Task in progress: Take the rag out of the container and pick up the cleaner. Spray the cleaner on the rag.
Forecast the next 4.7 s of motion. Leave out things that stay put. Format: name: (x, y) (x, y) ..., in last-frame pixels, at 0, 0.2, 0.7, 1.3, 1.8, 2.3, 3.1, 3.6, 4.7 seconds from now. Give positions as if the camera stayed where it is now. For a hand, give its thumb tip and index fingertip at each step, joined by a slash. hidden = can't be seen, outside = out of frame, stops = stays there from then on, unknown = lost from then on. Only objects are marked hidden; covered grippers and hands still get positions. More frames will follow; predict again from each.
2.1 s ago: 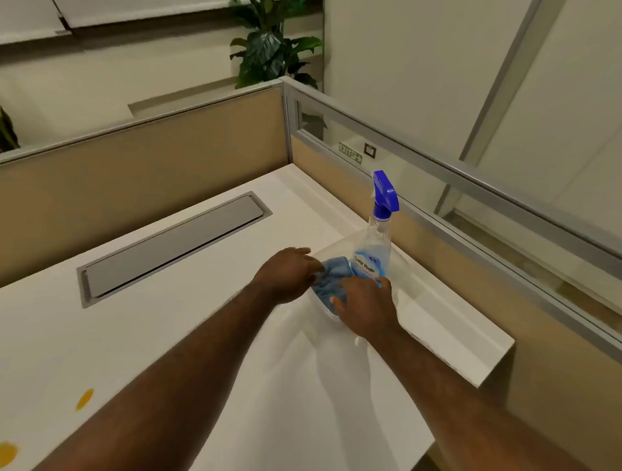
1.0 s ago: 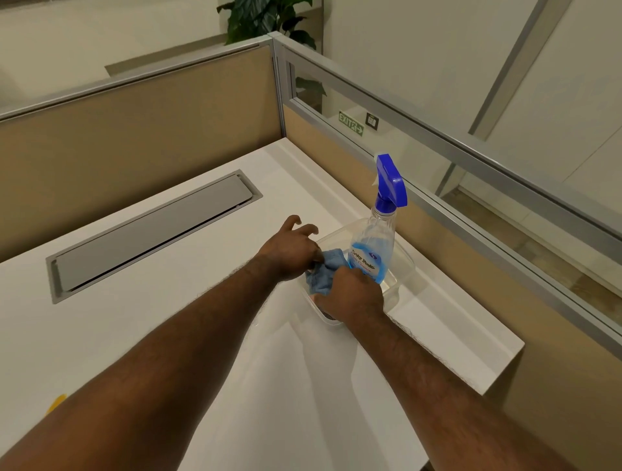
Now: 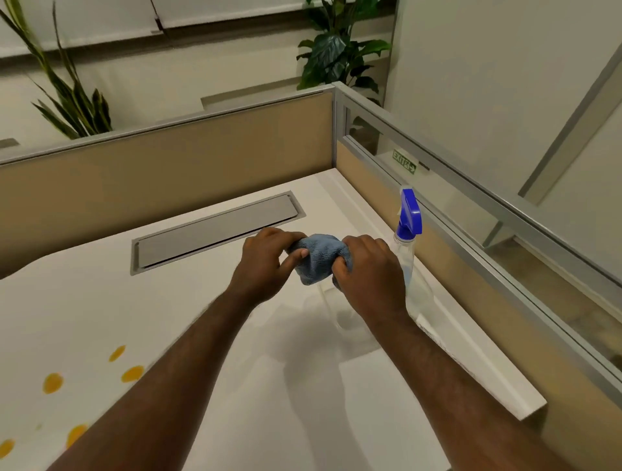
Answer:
blue cloth rag: (319, 258) (284, 245) (241, 281) (207, 297) (185, 313) (167, 298) (177, 307) (144, 291) (152, 285)
spray bottle with blue trigger: (403, 249) (403, 249) (403, 249) (403, 249) (395, 259) (393, 243) (265, 309) (236, 358) (220, 357)
left hand: (300, 249)/(302, 240) (250, 252)/(258, 259) (197, 289)/(213, 280) (162, 268)/(176, 253) (160, 275)/(171, 267) (127, 260)/(141, 257) (124, 278)/(136, 287) (86, 263)/(112, 262) (93, 256)/(124, 249)
right hand: (334, 254)/(347, 244) (303, 265)/(314, 245) (260, 314)/(258, 299) (377, 280)/(419, 270) (379, 230)/(392, 232) (381, 206)/(390, 211) (222, 253)/(229, 251) (165, 314)/(186, 315) (160, 311)/(179, 313)

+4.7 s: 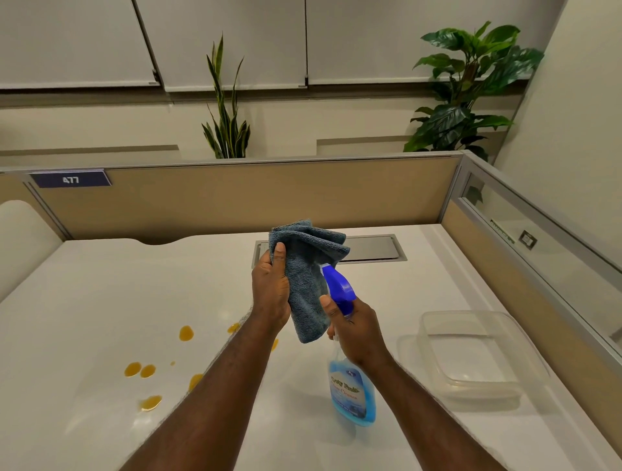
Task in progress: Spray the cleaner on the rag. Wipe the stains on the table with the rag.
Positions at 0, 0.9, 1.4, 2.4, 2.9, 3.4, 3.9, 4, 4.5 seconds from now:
blue cloth rag: (305, 279) (294, 283) (294, 299) (277, 416) (272, 463) (330, 359) (333, 393) (315, 401) (323, 391)
spray bottle with blue trigger: (348, 354) (374, 344) (383, 342) stops
left hand: (279, 245)/(292, 246) (263, 257)/(277, 258) (261, 270)/(274, 270) (243, 352)/(268, 357) (237, 391)/(260, 393) (235, 374)/(248, 372) (194, 370)/(208, 365) (198, 368)/(210, 362) (198, 352)/(205, 343)
right hand: (327, 299)/(329, 306) (366, 310)/(373, 305) (374, 309)/(386, 304) (307, 376)/(293, 360) (296, 408)/(274, 409) (320, 375)/(336, 356) (284, 369)/(317, 350) (269, 393)/(297, 349) (296, 395)/(312, 353)

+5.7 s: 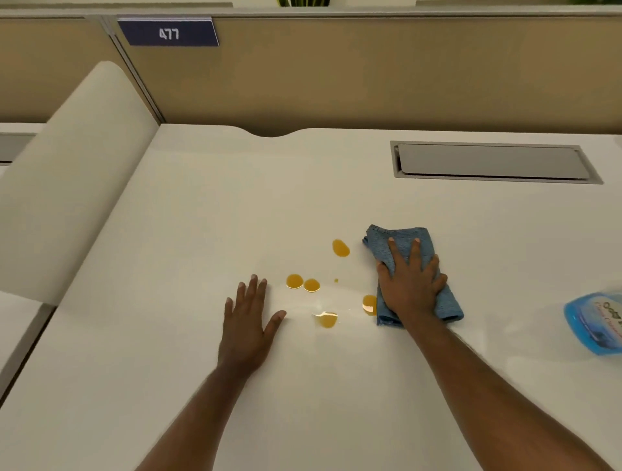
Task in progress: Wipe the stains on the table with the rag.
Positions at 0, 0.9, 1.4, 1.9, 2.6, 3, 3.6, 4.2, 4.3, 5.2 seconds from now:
blue cloth rag: (411, 275) (393, 301) (463, 329) (319, 313) (296, 349) (440, 362) (369, 346) (382, 338) (412, 341) (499, 378)
left hand: (278, 310)/(260, 279) (258, 307)/(245, 277) (256, 310)/(244, 282) (232, 333)/(220, 304) (214, 349)/(211, 311) (222, 351)/(222, 315) (240, 354)/(235, 318) (254, 354)/(244, 314) (266, 355)/(255, 314) (334, 366)/(311, 319)
right hand: (377, 265)/(391, 241) (370, 299)/(381, 272) (430, 318)/(448, 296) (291, 312)/(299, 279) (278, 362)/(273, 327) (429, 351)/(447, 330) (336, 342)/(346, 311) (373, 340)/(379, 307) (396, 338)/(403, 307) (468, 374)/(479, 347)

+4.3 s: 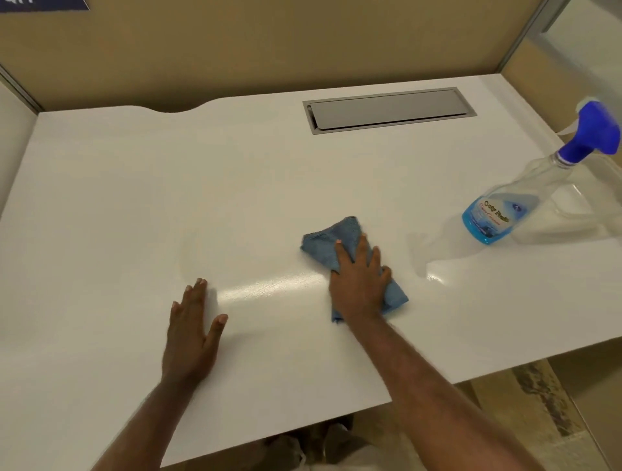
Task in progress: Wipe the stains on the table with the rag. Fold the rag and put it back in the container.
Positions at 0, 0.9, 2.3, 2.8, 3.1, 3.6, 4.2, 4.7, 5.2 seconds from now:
blue cloth rag: (353, 270) (424, 280) (336, 292) (352, 321) (376, 323) (539, 281) outside outside (604, 170)
left hand: (221, 313)/(202, 283) (286, 301)/(258, 270) (296, 277)/(303, 252) (287, 294)/(309, 292) (341, 320)/(327, 313) (481, 287)/(507, 249) outside outside (619, 188)/(594, 140)
right hand: (339, 272)/(340, 244) (401, 283)/(406, 260) (359, 281)/(347, 252) (405, 283)/(377, 284) (408, 309)/(427, 306) (550, 315)/(566, 291) outside outside (618, 143)/(596, 151)

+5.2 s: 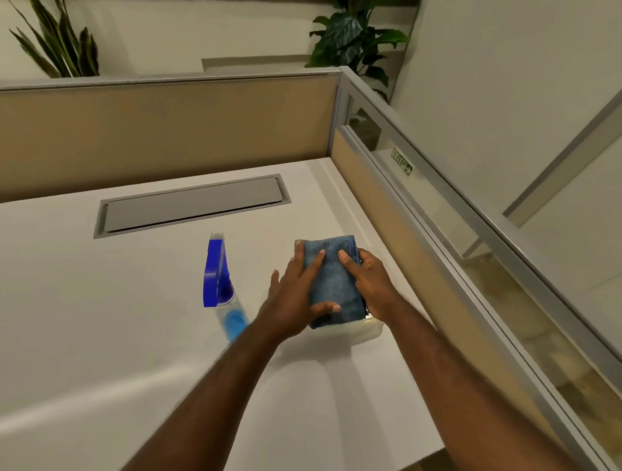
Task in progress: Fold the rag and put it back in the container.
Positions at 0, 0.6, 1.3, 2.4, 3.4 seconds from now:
blue cloth rag: (332, 280) (327, 292) (320, 296) stops
spray bottle with blue trigger: (225, 296) (225, 296) (225, 296) (260, 283) (381, 257)
left hand: (341, 302)/(321, 248) (319, 303)/(318, 272) (320, 312)/(316, 281) (269, 365)/(233, 327) (269, 366)/(238, 328)
right hand: (340, 252)/(336, 255) (329, 274)/(325, 279) (323, 319)/(320, 280) (238, 300)/(264, 275) (363, 265)/(385, 252)

